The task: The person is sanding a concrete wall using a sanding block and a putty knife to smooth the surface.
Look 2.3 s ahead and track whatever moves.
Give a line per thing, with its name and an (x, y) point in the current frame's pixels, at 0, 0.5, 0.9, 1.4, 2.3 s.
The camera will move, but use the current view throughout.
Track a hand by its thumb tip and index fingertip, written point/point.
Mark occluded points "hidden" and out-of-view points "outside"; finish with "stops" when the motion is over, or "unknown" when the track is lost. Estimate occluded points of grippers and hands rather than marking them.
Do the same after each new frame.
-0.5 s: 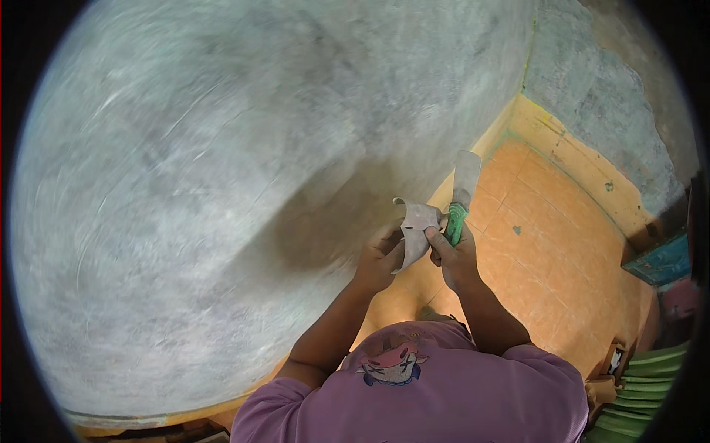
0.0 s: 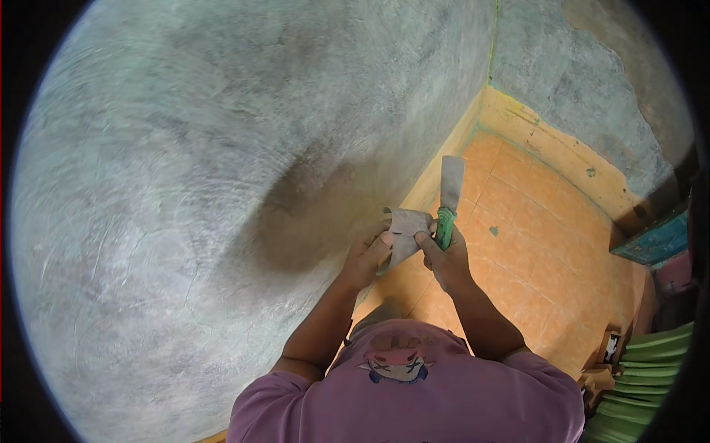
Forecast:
green-handled putty knife: (448, 204) (469, 137) (508, 124) (530, 102) (523, 70)
gray sandpaper sheet: (404, 236) (434, 163) (481, 138) (520, 107) (530, 74)
left hand: (386, 232)/(402, 226) (423, 160)/(434, 160) (468, 132)/(477, 135) (512, 102)/(515, 102) (524, 74)/(526, 77)
right hand: (419, 234)/(430, 229) (450, 160)/(457, 158) (504, 138)/(499, 136) (530, 113)/(525, 111) (525, 77)/(526, 74)

